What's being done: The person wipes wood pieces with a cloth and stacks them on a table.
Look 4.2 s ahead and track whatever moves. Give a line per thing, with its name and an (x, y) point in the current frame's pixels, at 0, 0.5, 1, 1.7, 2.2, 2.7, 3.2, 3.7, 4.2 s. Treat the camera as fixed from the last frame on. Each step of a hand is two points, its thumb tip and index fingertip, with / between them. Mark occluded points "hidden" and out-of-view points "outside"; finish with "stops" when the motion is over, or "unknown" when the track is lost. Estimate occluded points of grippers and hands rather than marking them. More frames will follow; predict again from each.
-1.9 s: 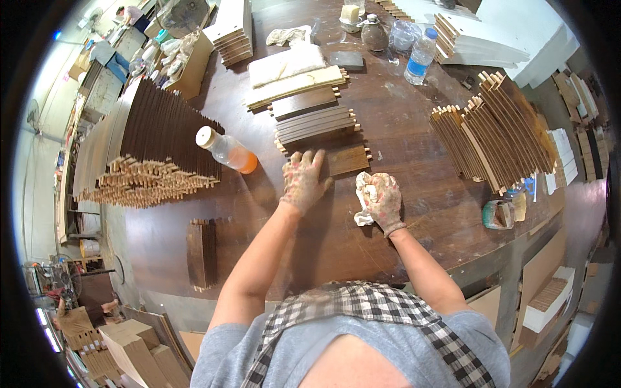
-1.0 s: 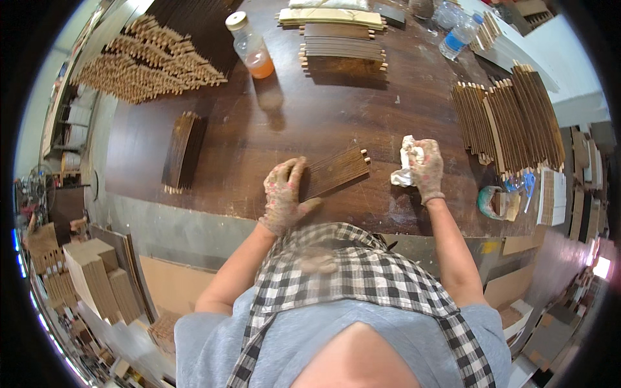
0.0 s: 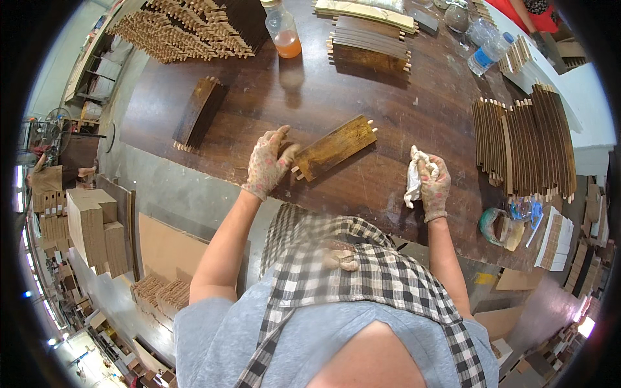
white cloth rag: (416, 175) (343, 146) (412, 156) (417, 157) (415, 156) (396, 103) (405, 109) (427, 137) (388, 156)
brown wood piece with dowels: (335, 147) (326, 152) (343, 148) (296, 125) (200, 103) (194, 109) stops
brown wood piece with dowels: hidden hidden hidden hidden hidden hidden (357, 85) (347, 131) (343, 164)
bunch of doweled wood pieces: (369, 44) (369, 44) (369, 44) (369, 44) (369, 44) (369, 44) (361, 69) (345, 91) (347, 105)
left hand: (299, 149)/(289, 127) (321, 178)/(300, 132) (330, 163)/(327, 130) (300, 147)/(294, 114) (204, 121)/(192, 98) (333, 71)/(314, 36) (336, 72)/(328, 62) (327, 140)/(332, 98) (322, 183)/(333, 145)
right hand: (418, 163)/(422, 159) (341, 140)/(347, 123) (416, 151)/(423, 144) (422, 151)/(427, 144) (420, 151)/(424, 146) (396, 89)/(423, 71) (396, 90)/(396, 81) (436, 123)/(439, 118) (398, 145)/(405, 136)

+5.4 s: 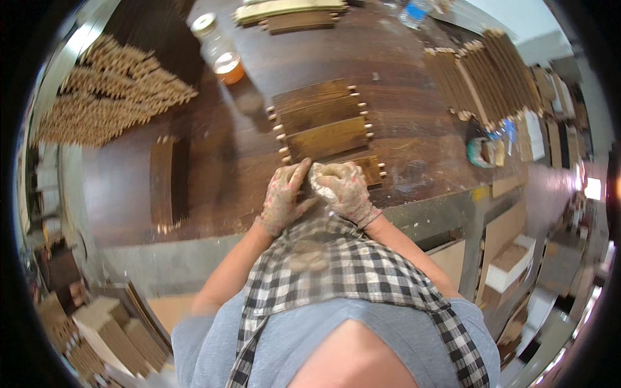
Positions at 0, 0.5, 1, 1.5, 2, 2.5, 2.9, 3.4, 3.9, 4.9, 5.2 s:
white cloth rag: (322, 184) (445, 195) (484, 173) (418, 227) (405, 204) (386, 229) (384, 234) (366, 243) (357, 254) (394, 234) (359, 196)
brown wood piece with dowels: (349, 174) (357, 179) (369, 175) (375, 173) (377, 176) (378, 184) (379, 186) (382, 189) (381, 191) (382, 190) (389, 174)
small sanding block: hidden hidden (493, 156) (402, 195) (411, 169) (392, 195) (391, 200) (362, 222) (354, 235) (415, 212) (364, 162)
left hand: (312, 199)/(308, 159) (332, 216)/(333, 174) (350, 211)/(348, 175) (403, 203)/(393, 165) (353, 190)/(364, 172) (354, 196)/(370, 174) (358, 196)/(371, 175) (360, 193)/(378, 178) (363, 190)/(380, 177) (357, 196)/(356, 155) (349, 213)/(353, 174)
right hand: (326, 189)/(322, 179) (452, 182)/(457, 177) (485, 160)/(490, 159) (407, 214)/(408, 200) (407, 180)/(418, 166) (387, 206)/(401, 192) (389, 207)/(402, 194) (360, 237)/(370, 223) (351, 248)/(361, 232) (405, 221)/(423, 211) (360, 175)/(383, 154)

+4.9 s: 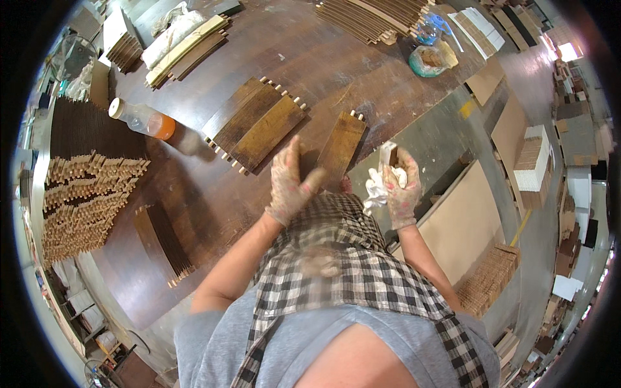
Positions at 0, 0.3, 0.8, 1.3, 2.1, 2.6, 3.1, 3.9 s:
white cloth rag: (380, 187) (321, 169) (379, 119) (402, 131) (389, 178) (380, 185) (361, 205) (414, 111)
brown wood piece with dowels: (340, 151) (343, 134) (333, 144) (343, 150) (354, 144) (354, 144) stops
small sanding block: (389, 155) (307, 136) (381, 83) (402, 96) (378, 148) (369, 159) (345, 195) (415, 86)
left hand: (322, 171)/(295, 133) (328, 191)/(310, 153) (307, 181)/(303, 135) (327, 182)/(326, 151) (326, 168)/(331, 144) (327, 158)/(332, 142) (328, 159)/(333, 144) (337, 183)/(325, 140)
right hand: (383, 169)/(397, 150) (313, 150)/(318, 118) (377, 97)/(388, 74) (400, 109)/(405, 91) (381, 162)/(384, 139) (372, 171)/(374, 152) (352, 205)/(343, 188) (404, 97)/(421, 77)

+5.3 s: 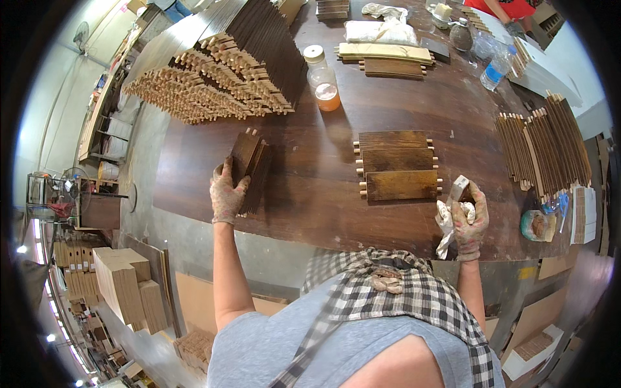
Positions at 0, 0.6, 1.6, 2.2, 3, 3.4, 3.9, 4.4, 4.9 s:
white cloth rag: (448, 223) (448, 226) (465, 261) (443, 238) (437, 250) (421, 245) (469, 268) (444, 277) (453, 289)
brown wood piece with dowels: (402, 185) (402, 185) (425, 230) (417, 231) (413, 229) (409, 236) (425, 230) (430, 233) (433, 230)
small sanding block: (459, 189) (461, 191) (458, 225) (419, 209) (419, 215) (398, 214) (472, 235) (452, 245) (458, 260)
left hand: (242, 179)/(225, 155) (293, 177)/(276, 144) (393, 241)/(409, 234) (393, 245)/(406, 235) (387, 254)/(399, 246) (387, 254)/(399, 248) (398, 251)/(409, 243) (405, 243)/(423, 229) (408, 244)/(426, 224)
right hand: (455, 203)/(468, 184) (455, 207)/(469, 189) (461, 238)/(464, 219) (421, 217)/(416, 200) (426, 224)/(425, 207) (406, 224)/(404, 211) (470, 242)/(476, 228) (449, 249)/(460, 239) (454, 266)/(463, 254)

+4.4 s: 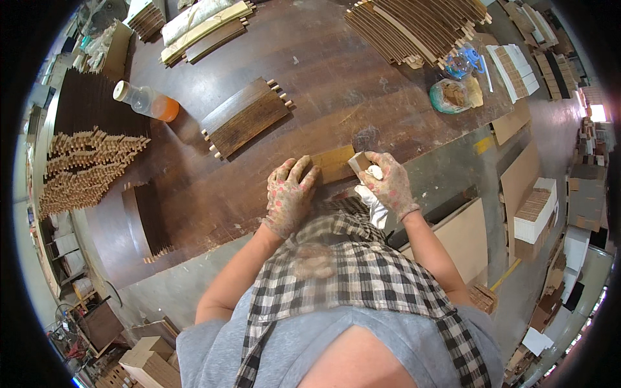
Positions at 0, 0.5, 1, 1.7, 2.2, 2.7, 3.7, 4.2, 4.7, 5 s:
white cloth rag: (372, 200) (391, 206) (359, 173) (332, 170) (381, 160) (379, 199) (375, 207) (347, 212) (338, 212) (348, 186)
brown wood piece with dowels: (325, 167) (326, 162) (333, 161) (319, 152) (308, 146) (319, 175) (328, 166) (333, 168) (332, 166) (316, 178)
small sanding block: (360, 163) (377, 174) (358, 133) (321, 139) (390, 127) (364, 161) (370, 173) (335, 195) (321, 199) (315, 164)
left hand: (309, 189)/(316, 166) (313, 189)/(316, 161) (328, 184)/(322, 149) (329, 187)/(321, 153) (302, 167)/(309, 137) (307, 193)/(302, 158) (311, 187)/(309, 162) (303, 173)/(308, 160) (299, 179)/(301, 170) (310, 207)/(316, 196)
right hand: (357, 170)/(366, 153) (376, 183)/(380, 165) (355, 150)/(369, 124) (328, 150)/(340, 117) (386, 141)/(406, 119) (367, 173)/(371, 151) (367, 188)/(374, 166) (336, 211)/(338, 189) (330, 211)/(323, 189) (324, 172)/(319, 155)

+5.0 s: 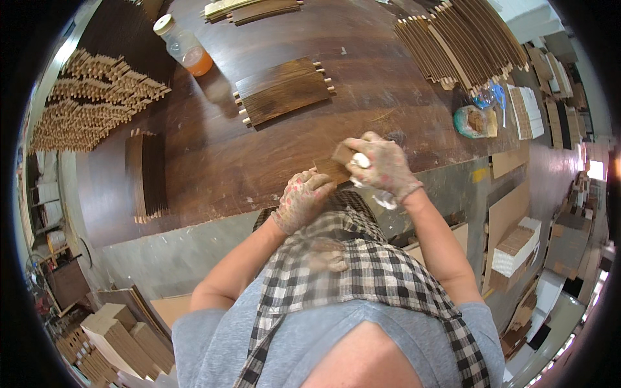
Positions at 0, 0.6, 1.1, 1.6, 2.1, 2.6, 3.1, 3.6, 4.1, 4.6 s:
white cloth rag: (371, 181) (379, 167) (421, 153) (370, 155) (359, 158) (342, 165) (343, 157) (371, 146) (352, 155) (348, 159)
brown wood piece with dowels: (340, 168) (349, 165) (357, 161) (348, 163) (344, 165) (360, 158) (364, 154) (353, 158) (367, 142) (367, 142)
small sanding block: (343, 154) (358, 142) (408, 121) (372, 122) (362, 123) (335, 136) (343, 132) (389, 114) (373, 128) (370, 132)
left hand: (325, 196)/(335, 186) (327, 194)/(334, 187) (325, 192)/(331, 187) (327, 194)/(334, 184) (327, 193)/(334, 185) (325, 193)/(335, 183) (326, 192)/(334, 184) (325, 190)/(335, 180) (354, 178)/(355, 164) (348, 184)/(356, 169)
right hand: (352, 163)/(349, 146) (367, 151)/(362, 140) (407, 132)/(408, 120) (362, 141)/(378, 115) (353, 144)/(374, 114) (339, 148)/(349, 124) (344, 145)/(355, 119) (379, 125)/(393, 108) (363, 144)/(380, 119) (364, 148)/(377, 127)

